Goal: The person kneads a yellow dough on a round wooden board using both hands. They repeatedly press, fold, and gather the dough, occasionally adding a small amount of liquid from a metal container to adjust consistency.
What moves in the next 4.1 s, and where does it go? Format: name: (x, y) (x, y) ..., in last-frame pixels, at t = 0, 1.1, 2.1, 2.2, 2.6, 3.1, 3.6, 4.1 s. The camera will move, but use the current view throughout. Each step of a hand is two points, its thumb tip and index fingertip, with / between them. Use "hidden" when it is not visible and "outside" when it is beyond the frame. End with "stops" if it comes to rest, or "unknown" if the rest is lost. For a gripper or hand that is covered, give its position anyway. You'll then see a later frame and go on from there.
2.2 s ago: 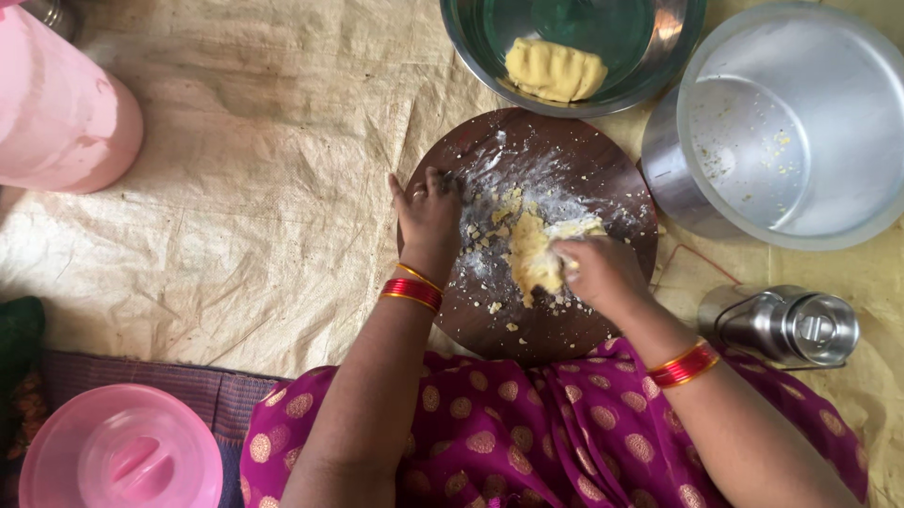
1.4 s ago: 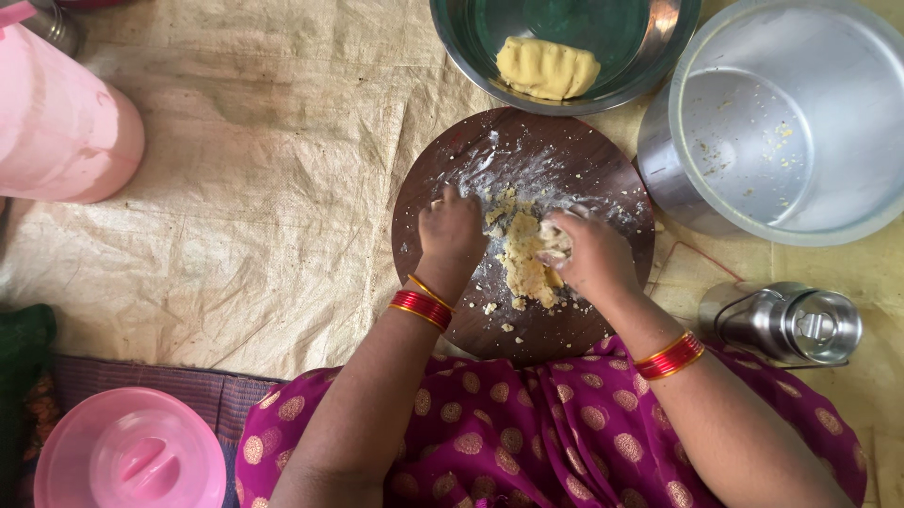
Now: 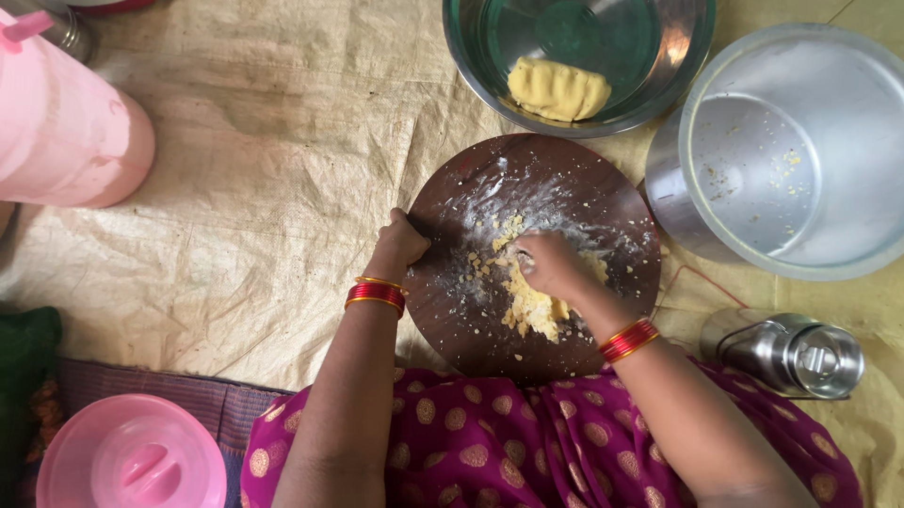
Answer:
crumbly yellow dough lump: (542, 294) (539, 297) (523, 262) (517, 259) (526, 270) (531, 277) (520, 275) (522, 277)
right hand: (521, 271)/(510, 250) (526, 353)/(514, 277) (508, 260)/(525, 210) (519, 273)/(526, 213) (560, 322)/(534, 308) (553, 248)/(546, 225) (534, 253)/(529, 235) (536, 272)/(518, 253)

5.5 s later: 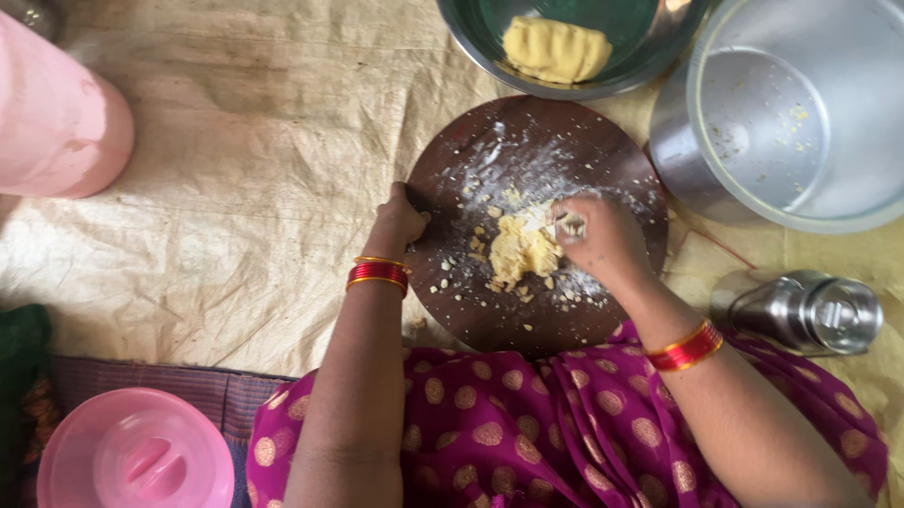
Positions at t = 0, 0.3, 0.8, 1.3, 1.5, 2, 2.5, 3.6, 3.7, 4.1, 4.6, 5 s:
crumbly yellow dough lump: (524, 244) (524, 244) (524, 244) (524, 244) (524, 244) (524, 244) (525, 239) (549, 269) (532, 282) (491, 276) (501, 284) (510, 232)
left hand: (430, 215)/(401, 185) (419, 208)/(410, 187) (413, 205)/(406, 183) (414, 206)/(405, 184) (411, 207)/(405, 187) (413, 203)/(404, 182) (410, 204)/(402, 186) (411, 211)/(406, 186) (409, 217)/(403, 189) (406, 216)/(404, 185) (417, 203)/(409, 190) (410, 215)/(406, 186)
right hand: (560, 233)/(552, 214) (493, 195)/(476, 174) (453, 289)/(437, 281) (516, 323)/(520, 318) (518, 339)/(514, 336) (593, 285)/(619, 235) (482, 256)/(550, 183) (551, 305)/(539, 264) (531, 304)/(508, 287) (499, 301)/(464, 289) (479, 284)/(473, 263) (496, 204)/(501, 184)

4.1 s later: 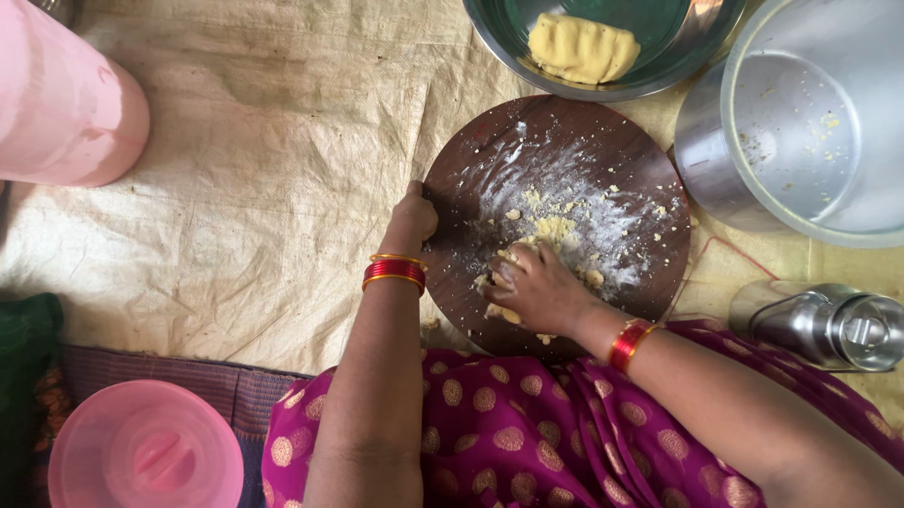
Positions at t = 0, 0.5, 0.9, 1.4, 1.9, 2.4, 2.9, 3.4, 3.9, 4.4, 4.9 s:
crumbly yellow dough lump: (520, 286) (533, 293) (550, 240) (569, 262) (565, 251) (545, 235) (556, 207) (558, 240) (585, 239) stops
right hand: (516, 307)/(480, 294) (497, 290)/(491, 268) (516, 209)/(522, 188) (534, 256)/(528, 224) (574, 313)/(538, 272) (530, 245)/(533, 199) (556, 241)/(554, 178) (588, 278)/(562, 269) (620, 226)/(604, 208) (617, 243)/(594, 222) (616, 249)/(595, 217)

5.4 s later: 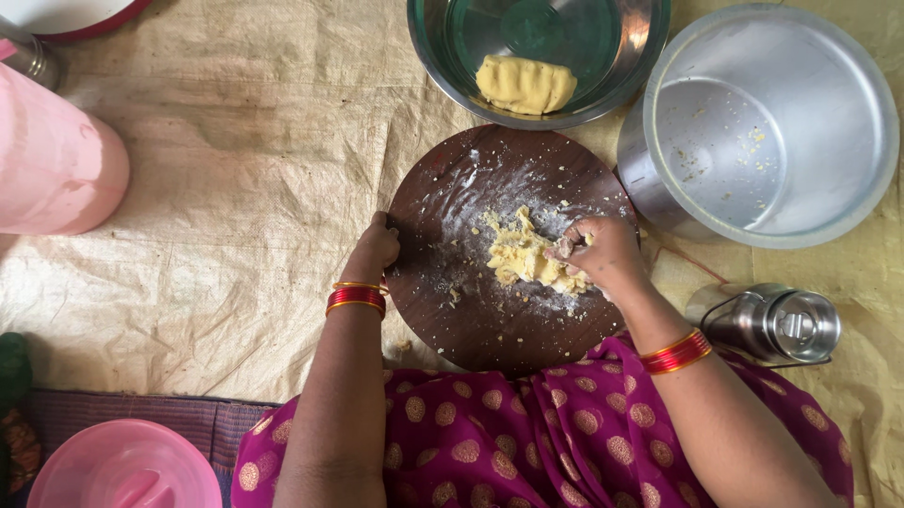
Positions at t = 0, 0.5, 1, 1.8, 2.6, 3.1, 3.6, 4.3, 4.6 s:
crumbly yellow dough lump: (534, 258) (521, 250) (531, 256) (517, 260) (509, 237) (485, 200) (509, 239) stops
left hand: (396, 226)/(386, 210) (394, 228)/(382, 212) (393, 228)/(382, 210) (419, 212)/(416, 168) (421, 220)/(407, 172) (421, 223)/(403, 171) (421, 223)/(406, 169) (414, 215)/(416, 177) (413, 208)/(409, 172)
right hand: (553, 255)/(564, 249) (533, 262)/(530, 237) (592, 229)/(589, 213) (496, 286)/(489, 234) (493, 233)/(490, 213) (486, 210)/(488, 164) (550, 277)/(538, 281) (458, 238)/(463, 245) (445, 342)/(437, 325)

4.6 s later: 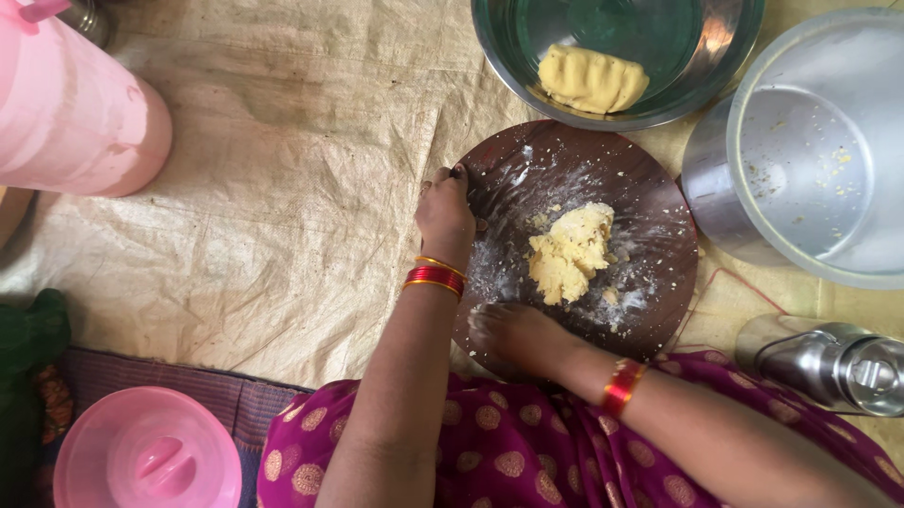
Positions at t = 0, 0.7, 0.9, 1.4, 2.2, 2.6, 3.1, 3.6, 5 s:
crumbly yellow dough lump: (571, 253) (571, 253) (571, 253) (571, 253) (575, 253) (570, 245) (572, 213) (593, 240) (538, 276)
left hand: (462, 203)/(462, 165) (473, 222)/(461, 165) (472, 218)/(465, 171) (473, 201)/(465, 170) (469, 210)/(464, 168) (474, 226)/(462, 160) (461, 214)/(458, 154) (462, 213)/(459, 159) (483, 220)/(458, 155)
right hand: (486, 347)/(478, 329) (494, 312)/(485, 296) (545, 338)/(512, 325) (612, 298)/(625, 277) (599, 290)/(564, 254) (530, 292)/(570, 202) (553, 215)/(563, 176) (585, 255)/(577, 216) (514, 290)/(522, 271)

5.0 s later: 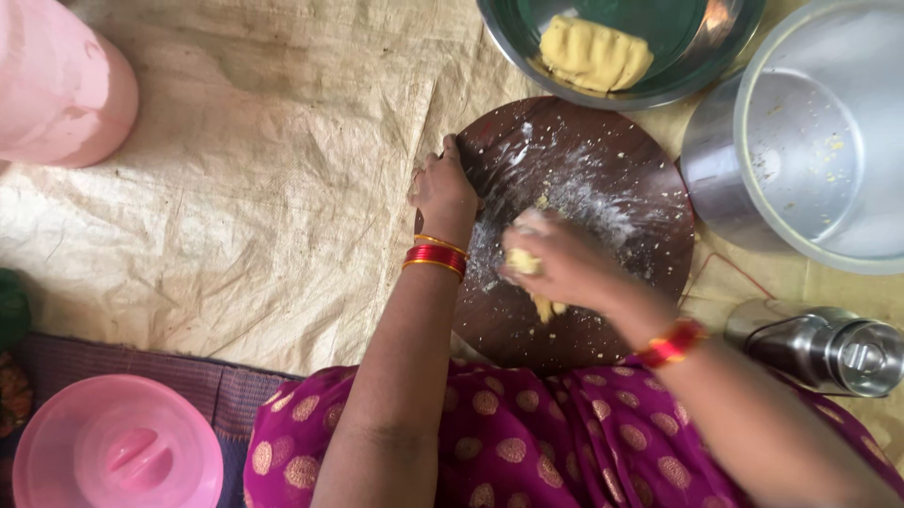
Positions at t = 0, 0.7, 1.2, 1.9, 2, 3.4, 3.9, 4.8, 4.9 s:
crumbly yellow dough lump: (534, 264) (549, 260) (586, 276) (557, 246) (569, 238) (573, 271) (566, 226) stops
left hand: (473, 206)/(448, 137) (471, 209)/(442, 140) (478, 213)/(447, 138) (479, 217)/(451, 139) (483, 217)/(451, 144) (477, 220)/(440, 145) (488, 219)/(445, 147) (484, 228)/(438, 154) (485, 229)/(440, 159)
right hand: (507, 278)/(514, 259) (529, 277)/(554, 227) (552, 317)/(586, 246) (516, 237)/(534, 188) (539, 207)/(557, 183) (537, 305)/(555, 253) (575, 236)/(588, 210) (523, 251)/(550, 220) (517, 224)/(556, 230)

